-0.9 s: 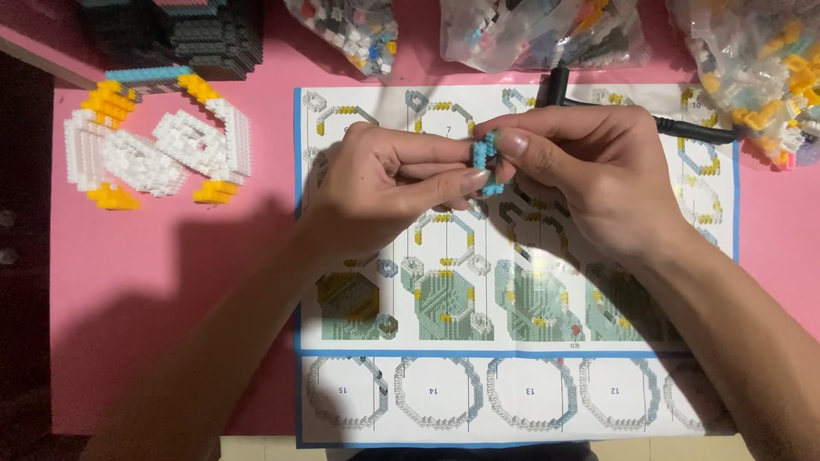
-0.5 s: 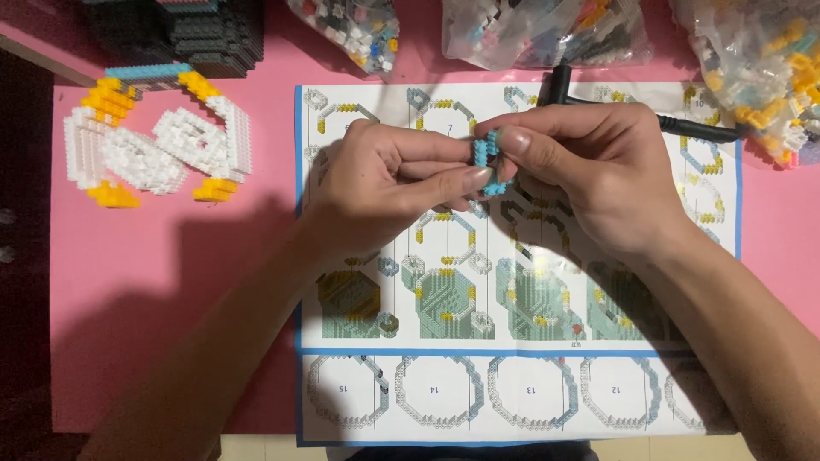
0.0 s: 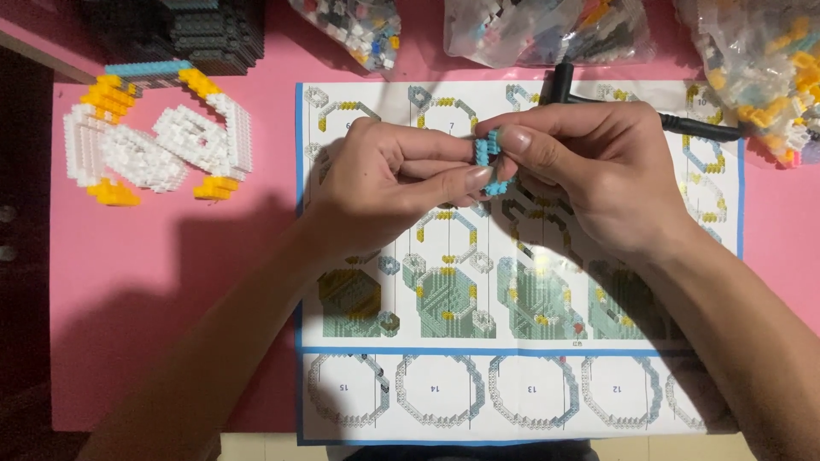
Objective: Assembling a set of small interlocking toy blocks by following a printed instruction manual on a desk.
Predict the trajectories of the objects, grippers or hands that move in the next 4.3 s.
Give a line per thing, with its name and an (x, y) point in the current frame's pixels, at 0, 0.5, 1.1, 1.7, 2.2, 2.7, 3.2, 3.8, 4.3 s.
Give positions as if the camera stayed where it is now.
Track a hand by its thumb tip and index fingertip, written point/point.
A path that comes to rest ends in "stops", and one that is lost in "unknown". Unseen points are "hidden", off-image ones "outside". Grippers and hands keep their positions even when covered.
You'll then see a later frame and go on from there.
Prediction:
light blue block assembly: (488, 160) (488, 161) (487, 162) (483, 163) (477, 163) (488, 164) (493, 171) (483, 179) (480, 184)
small black hammer: (615, 104) (615, 104) (615, 104) (615, 104) (615, 104) (615, 104) (604, 107) (582, 110) (558, 149)
left hand: (484, 177)/(489, 177) (486, 178)/(492, 178) (485, 179)/(491, 171) (485, 177)/(435, 212) (475, 173)/(408, 207) (485, 177)/(476, 173) (483, 179)/(494, 143) (490, 213)/(478, 143) (483, 212)/(485, 153)
right hand: (508, 134)/(487, 127) (508, 135)/(486, 126) (506, 135)/(485, 128) (498, 139)/(483, 134) (488, 141)/(476, 141) (517, 121)/(489, 128) (640, 123)/(652, 112) (670, 125)/(669, 120) (610, 101)/(659, 175)

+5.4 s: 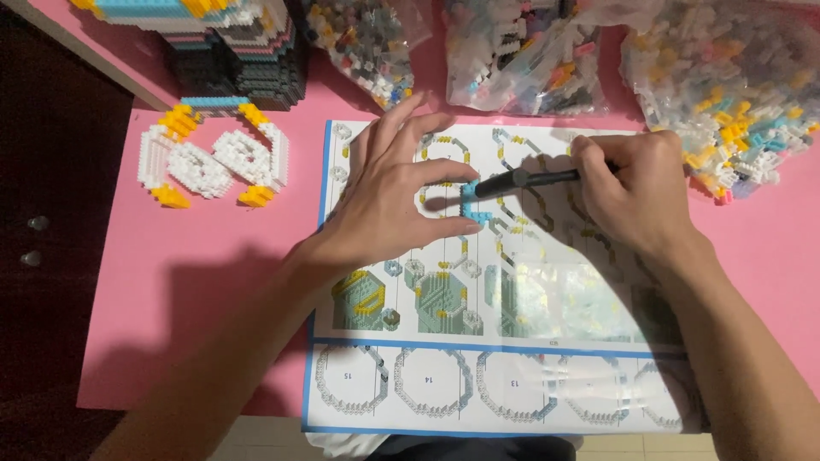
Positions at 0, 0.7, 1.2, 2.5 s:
small black hammer: (538, 179) (524, 197) (535, 197) (530, 176)
right hand: (584, 146)/(612, 198) (567, 154)/(604, 209) (584, 156)/(608, 205) (587, 144)/(613, 195)

